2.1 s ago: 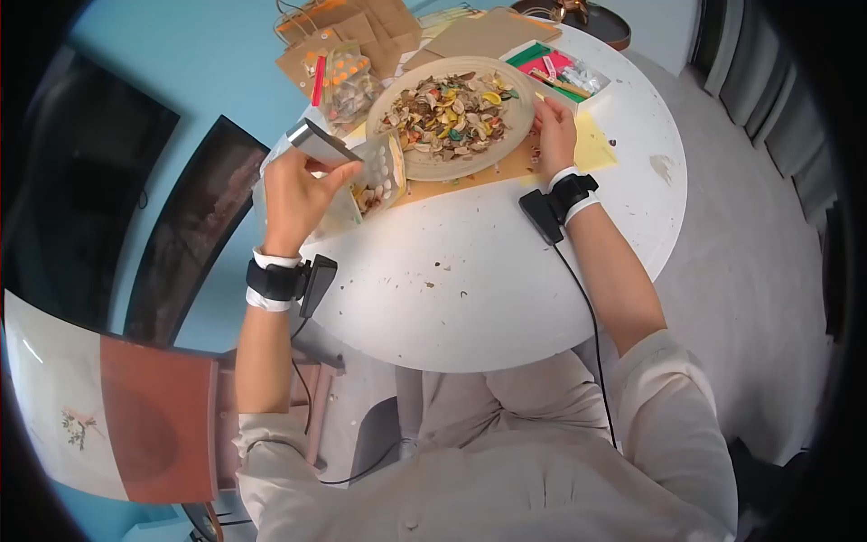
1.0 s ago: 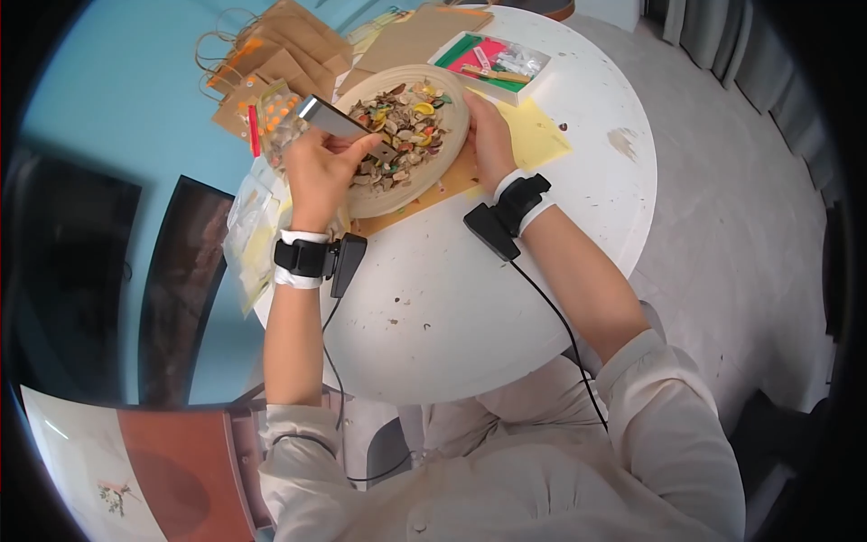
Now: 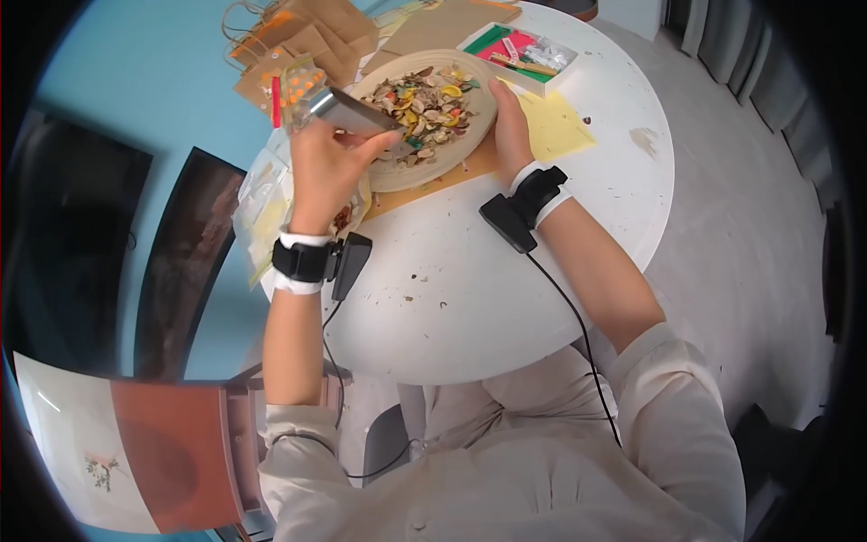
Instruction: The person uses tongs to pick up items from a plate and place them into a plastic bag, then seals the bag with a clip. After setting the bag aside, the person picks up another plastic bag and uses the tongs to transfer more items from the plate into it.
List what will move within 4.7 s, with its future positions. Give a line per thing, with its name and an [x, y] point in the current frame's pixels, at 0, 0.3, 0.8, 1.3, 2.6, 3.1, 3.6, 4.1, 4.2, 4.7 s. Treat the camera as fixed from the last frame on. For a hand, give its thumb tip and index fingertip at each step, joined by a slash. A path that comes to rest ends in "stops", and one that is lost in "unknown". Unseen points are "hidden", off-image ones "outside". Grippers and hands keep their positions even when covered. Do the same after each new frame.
metal tongs: [355, 114] [410, 87] [407, 82] [295, 172] [404, 62] [312, 104] [276, 165] [414, 53] [424, 57] [366, 74]
left hand: [393, 140]/[365, 134] [440, 111]/[413, 104] [437, 100]/[409, 96] [332, 188]/[310, 170] [431, 71]/[403, 74] [345, 108]/[322, 108] [312, 171]/[289, 166] [446, 64]/[423, 64] [454, 70]/[431, 69] [406, 83]/[379, 83]
right hand: [493, 80]/[488, 83] [512, 76]/[489, 79] [505, 84]/[484, 89] stops

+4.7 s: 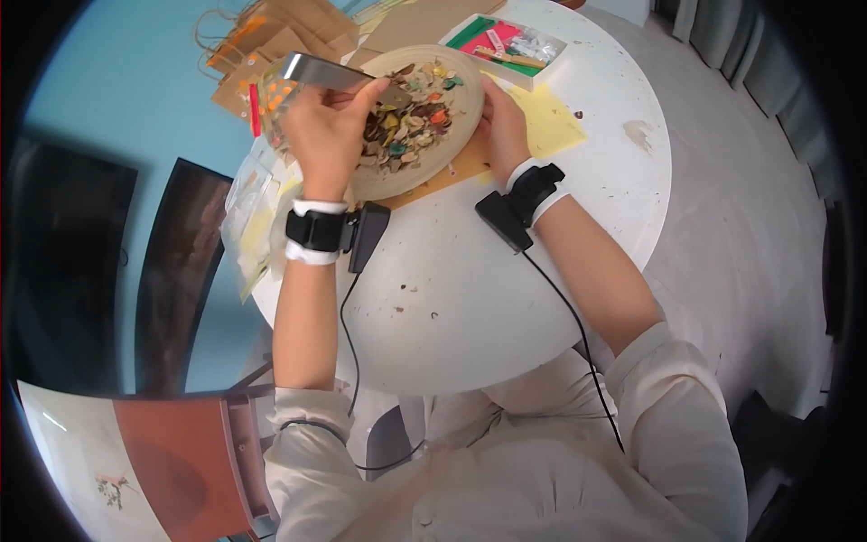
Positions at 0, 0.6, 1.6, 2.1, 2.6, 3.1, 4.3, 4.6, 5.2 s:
metal tongs: [340, 79] [264, 216] [401, 75] [282, 157] [282, 167] [360, 123] [315, 129] [384, 106] [386, 102]
left hand: [383, 85]/[355, 87] [301, 219]/[280, 208] [433, 88]/[405, 86] [317, 165]/[298, 162] [319, 180]/[295, 163] [389, 138]/[361, 135] [355, 142]/[329, 136] [416, 121]/[394, 115] [413, 113]/[389, 109]
right hand: [486, 79]/[471, 81] [466, 85]/[485, 84] [507, 69]/[493, 79] [476, 80]/[471, 84] stops

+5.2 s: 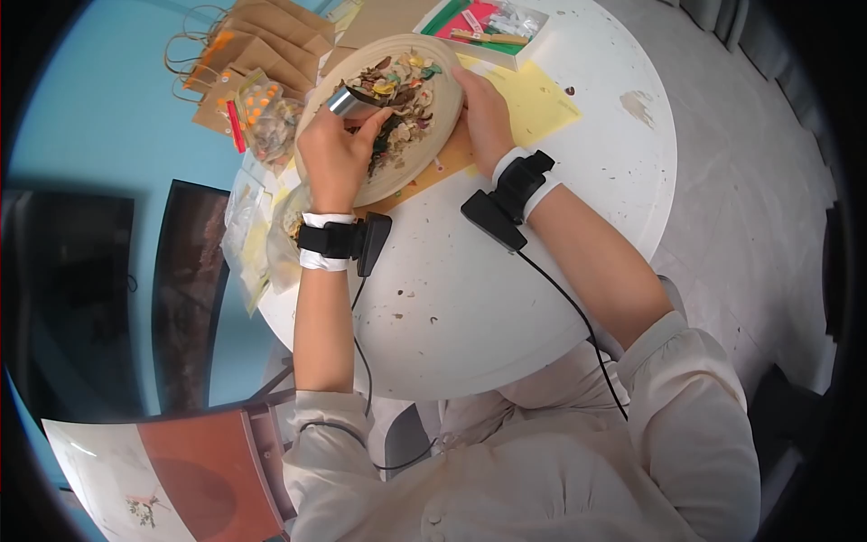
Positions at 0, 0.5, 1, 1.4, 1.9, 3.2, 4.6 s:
metal tongs: [356, 106] [275, 143] [261, 250] [285, 136] [368, 76] [275, 135] [251, 218]
left hand: [386, 112]/[360, 112] [319, 136]/[297, 138] [288, 251]/[267, 244] [334, 140]/[305, 139] [399, 84]/[374, 86] [311, 140]/[288, 133] [285, 223]/[263, 215]

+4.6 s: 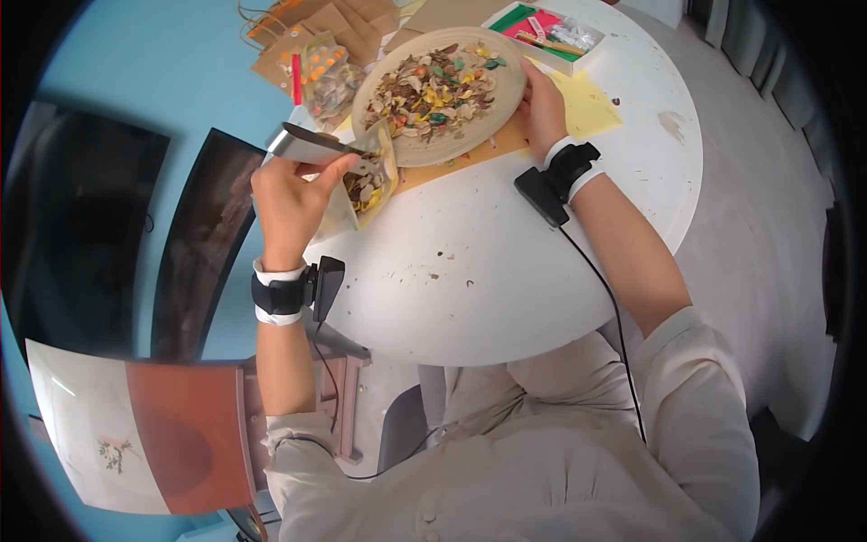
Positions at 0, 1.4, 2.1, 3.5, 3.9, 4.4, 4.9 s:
metal tongs: [317, 148] [414, 57] [315, 162] [394, 60] [308, 128] [349, 118] [413, 85]
left hand: [350, 159]/[329, 149] [444, 65]/[418, 70] [347, 171]/[324, 165] [427, 64]/[393, 79] [351, 131]/[327, 133] [386, 120]/[364, 119] [442, 88]/[418, 90]

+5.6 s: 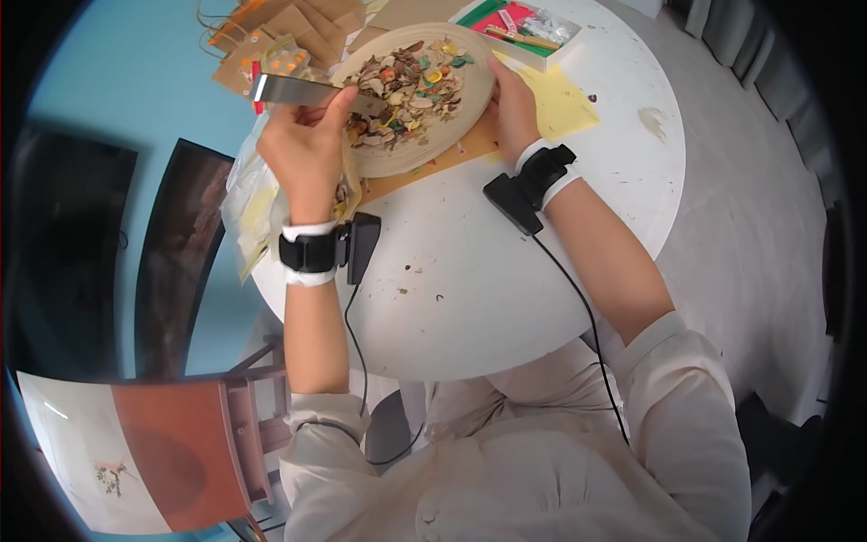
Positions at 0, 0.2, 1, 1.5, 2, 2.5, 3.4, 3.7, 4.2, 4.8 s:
metal tongs: [314, 93] [272, 158] [345, 91] [357, 77] [271, 174] [279, 181] [319, 73] [344, 65] [325, 81] [272, 180]
left hand: [350, 91]/[330, 96] [303, 159]/[285, 158] [375, 86]/[350, 103] [382, 80]/[357, 95] [302, 177]/[279, 176] [307, 194]/[290, 180] [349, 73]/[319, 77] [371, 71]/[347, 74] [358, 80]/[333, 88] [299, 190]/[277, 191]

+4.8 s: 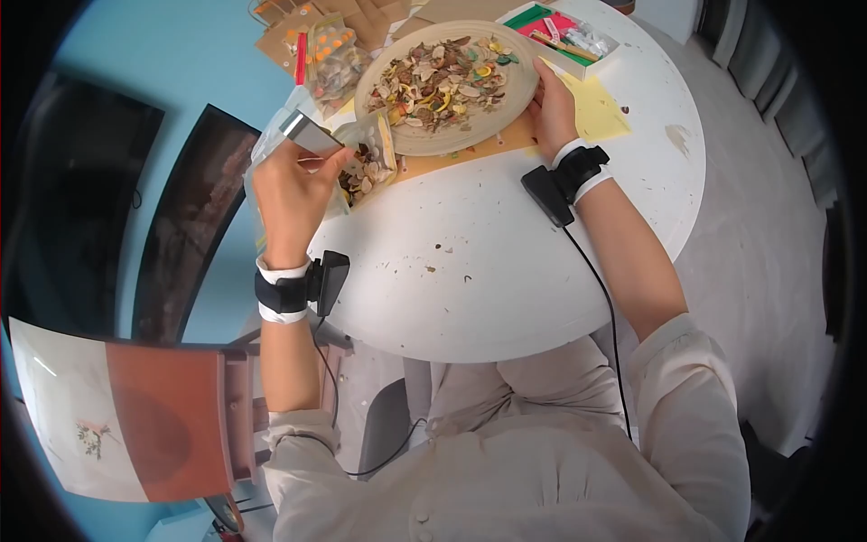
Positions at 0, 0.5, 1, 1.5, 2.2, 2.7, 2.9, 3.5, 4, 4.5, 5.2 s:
metal tongs: [318, 140] [381, 77] [406, 60] [313, 132] [425, 80] [393, 67] [383, 77] [319, 127] [363, 89] [427, 70] [308, 132]
left hand: [345, 153]/[321, 151] [419, 87]/[389, 91] [438, 70]/[400, 73] [345, 141]/[320, 139] [453, 90]/[426, 87] [425, 74]/[397, 75] [415, 82]/[388, 83] [352, 131]/[328, 133] [399, 98]/[372, 95] [452, 78]/[429, 76] [344, 133]/[324, 131]

